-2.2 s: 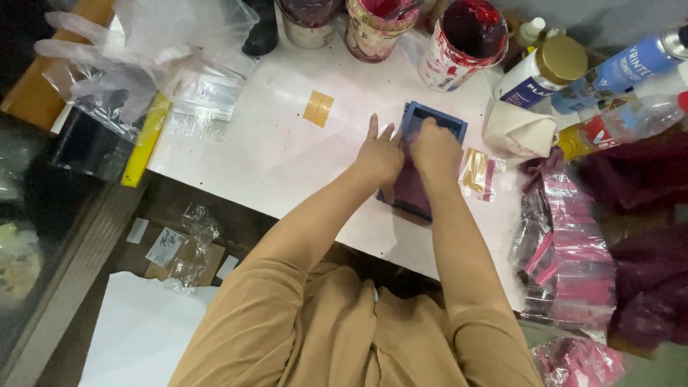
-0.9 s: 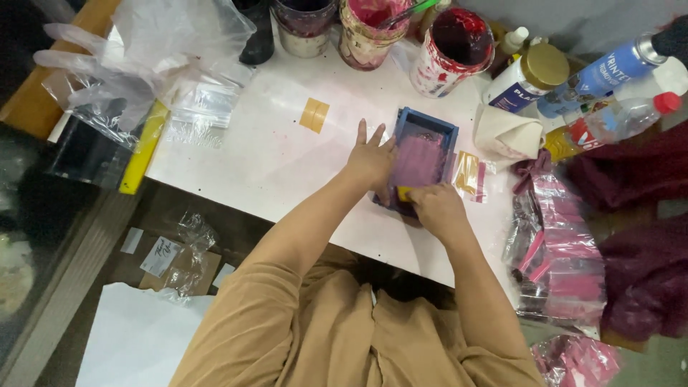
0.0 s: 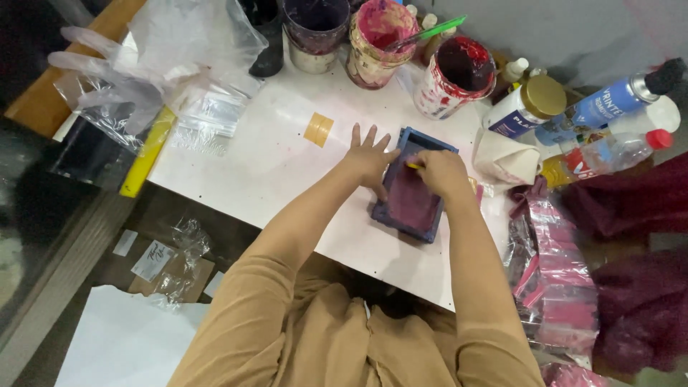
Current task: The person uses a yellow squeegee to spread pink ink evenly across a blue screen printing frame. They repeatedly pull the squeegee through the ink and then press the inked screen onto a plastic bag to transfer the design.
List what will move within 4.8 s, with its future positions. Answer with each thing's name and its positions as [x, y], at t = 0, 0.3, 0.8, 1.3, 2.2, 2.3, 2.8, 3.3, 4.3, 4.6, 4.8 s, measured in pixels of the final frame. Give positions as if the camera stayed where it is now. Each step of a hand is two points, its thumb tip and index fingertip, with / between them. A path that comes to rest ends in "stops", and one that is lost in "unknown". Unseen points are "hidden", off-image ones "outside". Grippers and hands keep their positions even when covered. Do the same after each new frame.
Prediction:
small yellow squeegee: [415, 164] [413, 167] [406, 204] [404, 208] [408, 176] [405, 198] [403, 211] [407, 202] [425, 165] [418, 168] [418, 168]
left hand: [388, 205]/[398, 151] [385, 202]/[401, 150] [384, 201]/[400, 149] [397, 184]/[411, 132] [394, 183]/[409, 135] [395, 184]/[409, 135] [390, 201]/[403, 153] [383, 222]/[394, 172] [380, 221]/[389, 172] [383, 223]/[392, 173] [390, 199]/[404, 153]
right hand: [420, 170]/[415, 164] [417, 173]/[414, 169] [415, 211]/[415, 211] [416, 216]/[416, 215] [418, 178]/[417, 180] [416, 204]/[411, 206] [409, 218]/[410, 217] [413, 207]/[411, 204] [429, 171]/[427, 165] [419, 172]/[417, 167] [419, 172]/[416, 167]

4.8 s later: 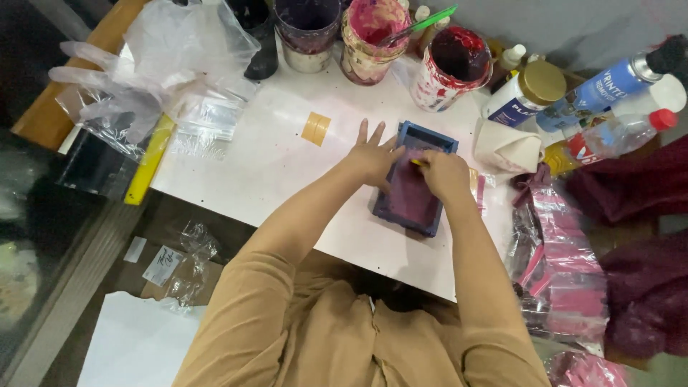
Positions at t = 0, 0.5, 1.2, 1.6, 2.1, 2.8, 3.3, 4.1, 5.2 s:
small yellow squeegee: [418, 162] [416, 167] [415, 158] [408, 208] [410, 207] [412, 182] [430, 166] [434, 198] [402, 215]
left hand: [391, 196]/[403, 149] [383, 175]/[406, 134] [376, 183]/[404, 135] [375, 180]/[403, 135] [379, 199]/[394, 161] [389, 173]/[397, 165] [392, 176]/[401, 168] [387, 206]/[397, 157] [396, 164]/[388, 160]
right hand: [420, 167]/[417, 162] [421, 178]/[419, 175] [416, 165]/[415, 163] [413, 218]/[411, 213] [415, 216]/[414, 210] [422, 192]/[415, 185] [432, 169]/[430, 164] [438, 195]/[438, 188] [464, 215]/[458, 206]

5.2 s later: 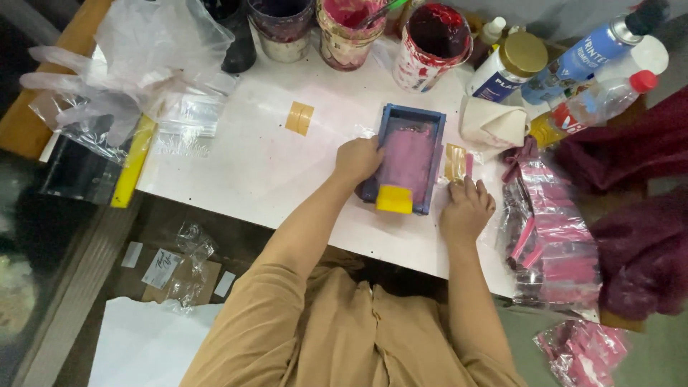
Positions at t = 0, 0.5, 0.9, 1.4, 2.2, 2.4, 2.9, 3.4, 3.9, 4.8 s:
blue screen printing frame: [404, 159] [402, 158] [401, 159] [398, 158] [335, 127] [317, 122] [338, 134] [375, 143] [368, 143] [368, 144]
left hand: [383, 150]/[375, 146] [383, 152]/[377, 148] [380, 151]/[373, 149] [377, 148]/[370, 148] [311, 122]/[304, 124] [295, 117]/[285, 116] [315, 126]/[306, 125] [354, 135]/[345, 134] [348, 132]/[338, 133] [354, 135]/[342, 135]

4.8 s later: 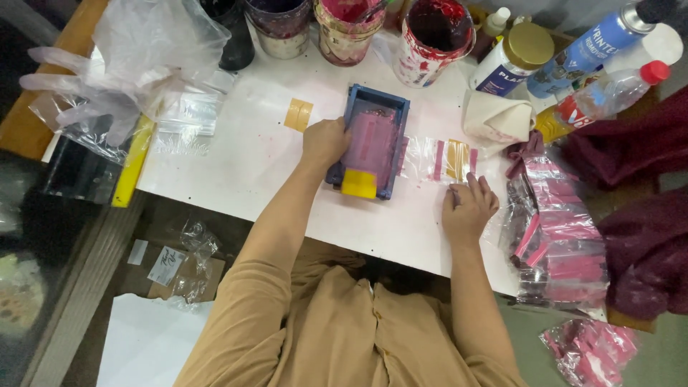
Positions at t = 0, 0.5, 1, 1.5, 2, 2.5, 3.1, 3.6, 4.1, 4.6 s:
small yellow squeegee: [360, 184] [360, 184] [357, 184] [372, 157] [403, 116] [429, 157] [427, 158] [428, 158] [426, 157] [394, 118]
left hand: [354, 132]/[342, 132] [339, 142]/[338, 121] [340, 175]/[346, 119] [334, 176]/[352, 121] [345, 171]/[353, 120] [351, 143]/[345, 130] [350, 147]/[345, 133] [348, 143]/[343, 130] [349, 142]/[341, 130] [337, 175]/[345, 120]
right hand: [450, 192]/[451, 189] [428, 192]/[427, 189] [359, 199]/[361, 187] [382, 159]/[380, 154] [415, 121]/[415, 115] [436, 161]/[438, 160] [434, 159]/[436, 157] [435, 159]/[437, 156] [434, 160]/[436, 156] [404, 118]/[405, 115]

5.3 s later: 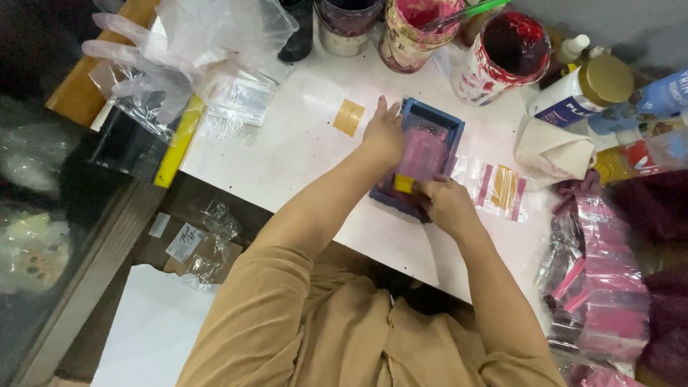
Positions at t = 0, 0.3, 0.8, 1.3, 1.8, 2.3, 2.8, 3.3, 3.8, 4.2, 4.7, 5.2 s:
small yellow squeegee: [405, 184] [423, 140] [419, 159] [414, 193] [407, 190] [420, 156] [419, 179] [421, 181] [425, 132] [428, 147] [410, 170] [426, 154]
right hand: [420, 198]/[415, 189] [430, 143]/[433, 143] [429, 164]/[430, 158] [422, 195]/[425, 189] [414, 190]/[419, 187] [427, 159]/[433, 154] [425, 180]/[428, 171] [425, 188]/[428, 175] [428, 135]/[438, 131] [428, 149]/[444, 155] [423, 180]/[423, 179] [430, 154]/[440, 154]

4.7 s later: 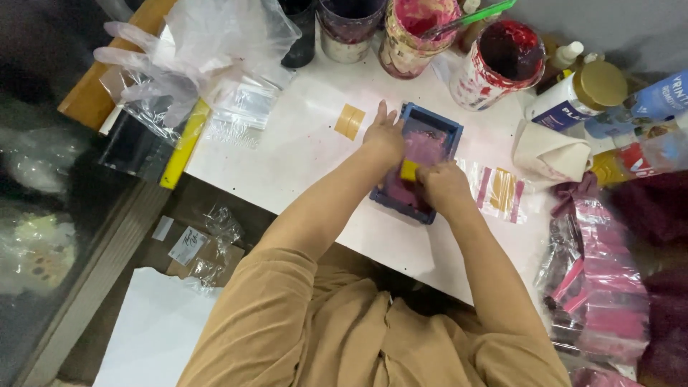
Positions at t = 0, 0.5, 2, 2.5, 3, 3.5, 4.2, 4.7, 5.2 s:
small yellow squeegee: [411, 171] [427, 155] [434, 158] [439, 161] [436, 147] [433, 133] [420, 139] [423, 183] [420, 170]
right hand: [424, 181]/[424, 180] [430, 154]/[440, 155] [432, 158]/[444, 146] [444, 149]/[449, 143] [429, 142]/[431, 137] [437, 138]/[444, 141] [426, 143]/[430, 144] [433, 188]/[425, 180] [422, 175]/[422, 168]

